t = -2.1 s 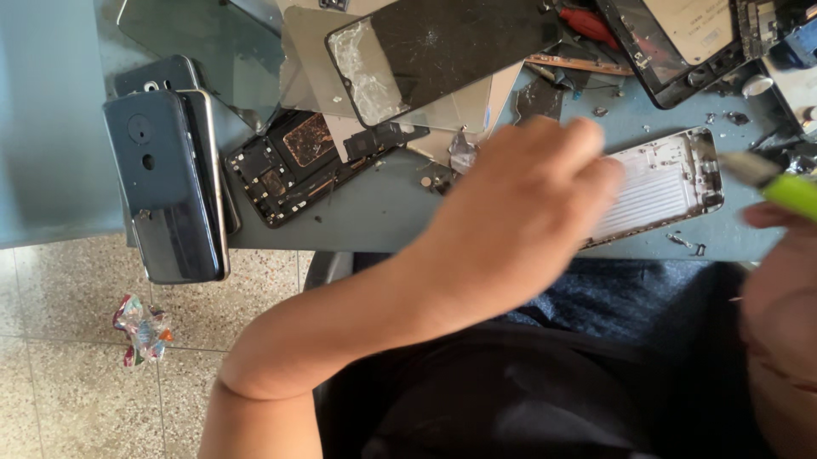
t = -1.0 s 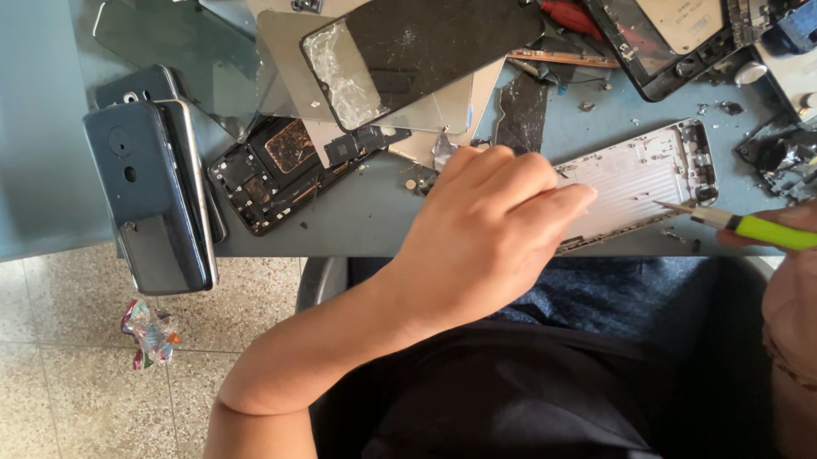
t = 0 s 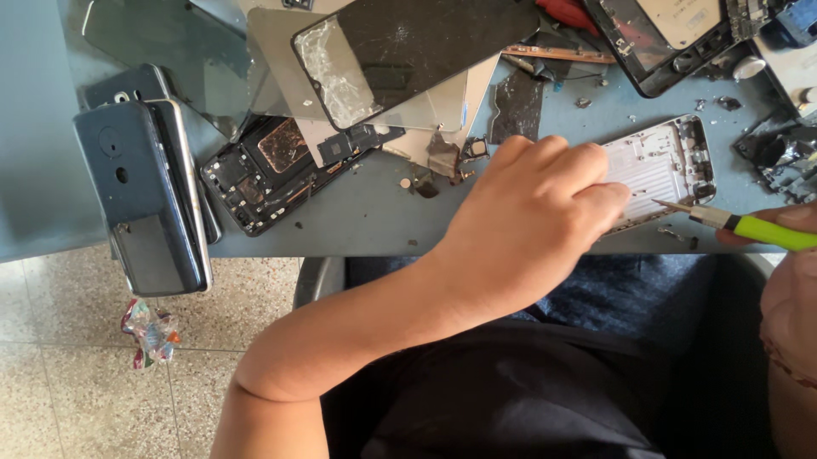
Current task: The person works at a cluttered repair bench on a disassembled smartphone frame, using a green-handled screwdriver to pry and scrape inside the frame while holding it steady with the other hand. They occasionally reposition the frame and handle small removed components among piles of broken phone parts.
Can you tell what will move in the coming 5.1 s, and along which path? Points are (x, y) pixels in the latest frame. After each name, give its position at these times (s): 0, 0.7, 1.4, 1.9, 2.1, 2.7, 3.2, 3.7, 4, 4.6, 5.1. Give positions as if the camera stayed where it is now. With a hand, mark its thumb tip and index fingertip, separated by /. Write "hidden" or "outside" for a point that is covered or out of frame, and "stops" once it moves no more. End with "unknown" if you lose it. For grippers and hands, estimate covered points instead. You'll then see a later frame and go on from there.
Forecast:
green-handled screwdriver: (756, 228) (748, 222) (712, 246) stops
left hand: (602, 213)/(605, 207) (583, 222)/(595, 198) (602, 239)/(607, 208) (603, 236)/(601, 213) (601, 237)/(601, 212) (600, 237)/(603, 213) (599, 235)/(605, 205) (601, 234)/(599, 214) (599, 236)/(602, 215) (597, 235)/(602, 212) (599, 235)/(594, 219)
right hand: (810, 245)/(776, 231) (800, 234)/(761, 223) (775, 276)/(776, 261) (767, 277)/(765, 239) (761, 269)/(741, 251) (762, 268)/(739, 245) (768, 277)/(755, 243) (766, 276)/(751, 257) (762, 275)/(755, 261) (766, 272)/(751, 256) (767, 276)/(755, 253)

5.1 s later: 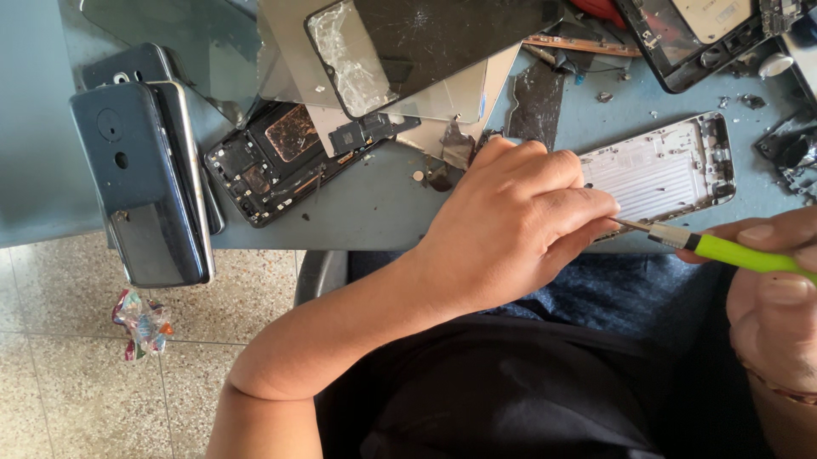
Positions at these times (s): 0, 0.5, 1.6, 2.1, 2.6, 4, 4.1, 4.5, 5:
green-handled screwdriver: (717, 249) (714, 251) (685, 240) (640, 252) (628, 248) (647, 227) (645, 222) (645, 226) (653, 217)
left hand: (612, 234)/(607, 217) (617, 232)/(622, 200) (575, 181)/(566, 174) (553, 174)/(566, 154) (552, 174)/(568, 154) (572, 165)/(568, 130) stops
right hand: (776, 278)/(764, 255) (760, 275)/(754, 258) (685, 264)/(728, 254) (619, 275)/(652, 273) (607, 271)/(633, 270) (642, 245)/(682, 238) (646, 240)/(679, 228) (652, 247)/(684, 240) (664, 249)/(703, 253)

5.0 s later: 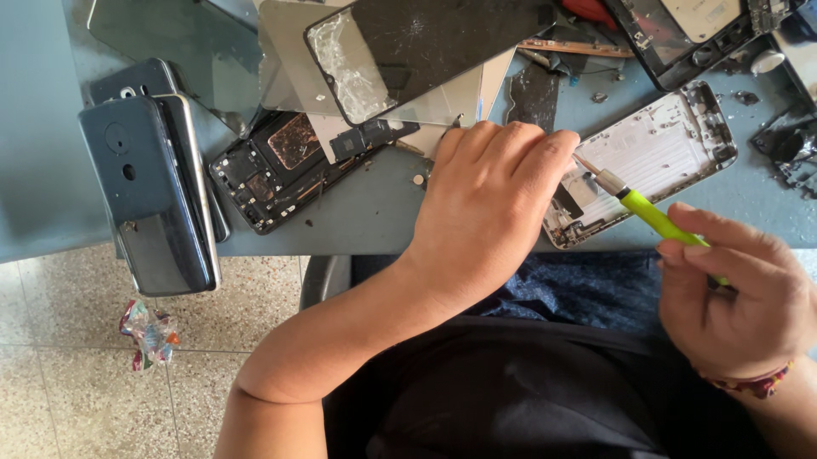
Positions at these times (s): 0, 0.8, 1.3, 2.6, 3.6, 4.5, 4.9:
green-handled screwdriver: (651, 215) (641, 217) (634, 213) (791, 189) (771, 194) (714, 241) (705, 248)
left hand: (562, 169)/(567, 136) (568, 169)/(568, 139) (567, 167)/(556, 157) (552, 173)/(570, 139) (549, 181)/(559, 152) (585, 250)/(593, 219) (580, 242)/(584, 222)
right hand: (664, 246)/(702, 249) (638, 237)/(670, 231) (630, 226)/(657, 224) (780, 242)/(746, 238) (810, 202)/(759, 205) (794, 254)/(775, 241) (777, 270)/(771, 249)

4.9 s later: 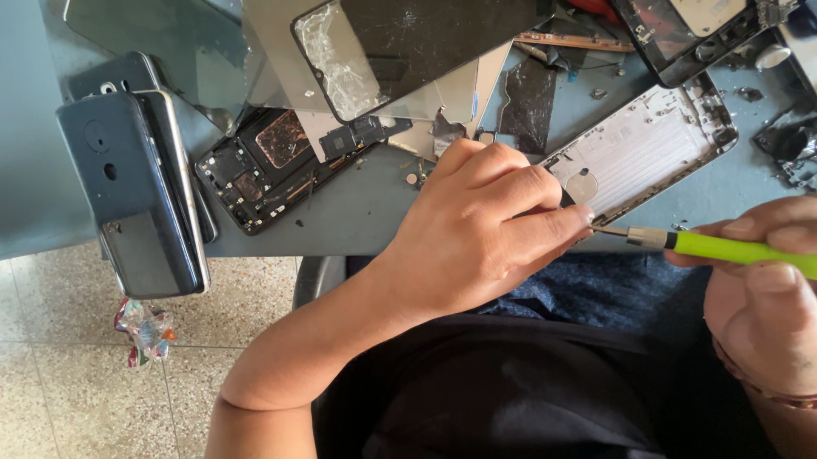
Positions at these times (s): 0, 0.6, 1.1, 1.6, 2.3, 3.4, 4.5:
green-handled screwdriver: (705, 246) (698, 253) (695, 258) (697, 252) (667, 241) (639, 247) (650, 230)
left hand: (580, 241)/(584, 221) (580, 243)/(584, 217) (581, 241)/(585, 218) (583, 252)/(587, 188) (585, 268)/(568, 129) (594, 259)/(561, 131) (593, 260)/(573, 121)
right hand: (778, 269)/(772, 247) (759, 277)/(772, 256) (744, 287)/(764, 270) (757, 285)/(773, 268) (671, 276)/(713, 264) (638, 278)/(675, 266) (669, 259)/(695, 232)

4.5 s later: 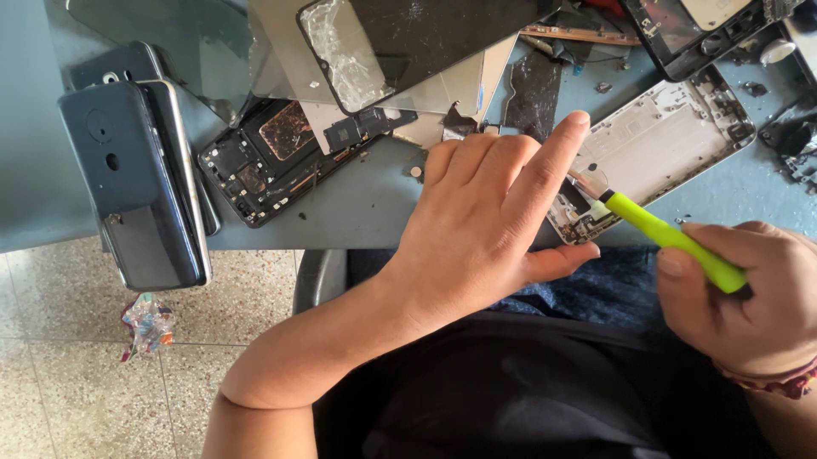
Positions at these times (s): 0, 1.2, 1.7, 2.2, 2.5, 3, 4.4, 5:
green-handled screwdriver: (651, 227) (635, 217) (633, 220) (641, 209) (643, 211) (641, 215) (639, 205) (709, 192)
left hand: (596, 255)/(579, 113) (593, 252)/(572, 113) (594, 246)/(574, 111) (589, 243)/(575, 106) (587, 243)/(573, 108) (590, 244)/(578, 110) (588, 248)/(576, 111) (584, 270)/(564, 124)
right hand: (670, 256)/(696, 229) (666, 247)/(661, 232) (657, 256)/(674, 215) (646, 235)/(689, 221) (647, 234)/(690, 223) (641, 235)/(683, 223) (647, 225)/(680, 210) (722, 213)/(738, 199)

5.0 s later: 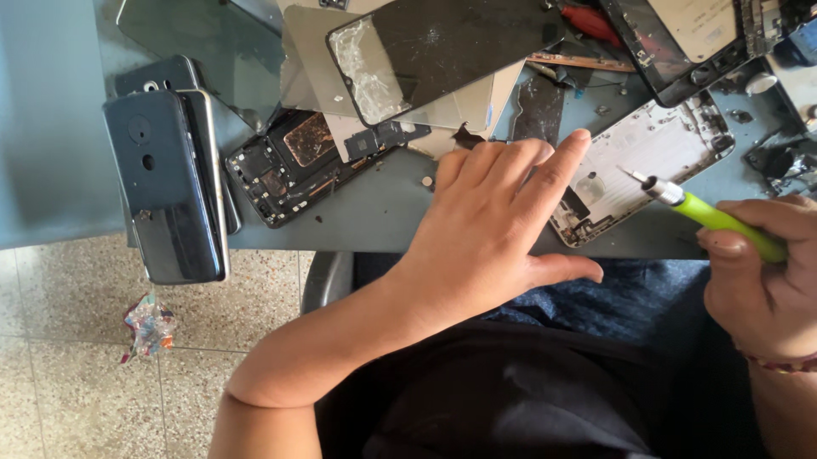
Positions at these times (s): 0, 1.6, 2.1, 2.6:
green-handled screwdriver: (702, 213) (616, 210) (616, 210) (645, 208)
silver smartphone frame: (633, 164) (612, 171) stops
right hand: (714, 233)/(730, 220) (628, 223)/(653, 208) (628, 222)/(652, 206) (667, 218)/(684, 209)

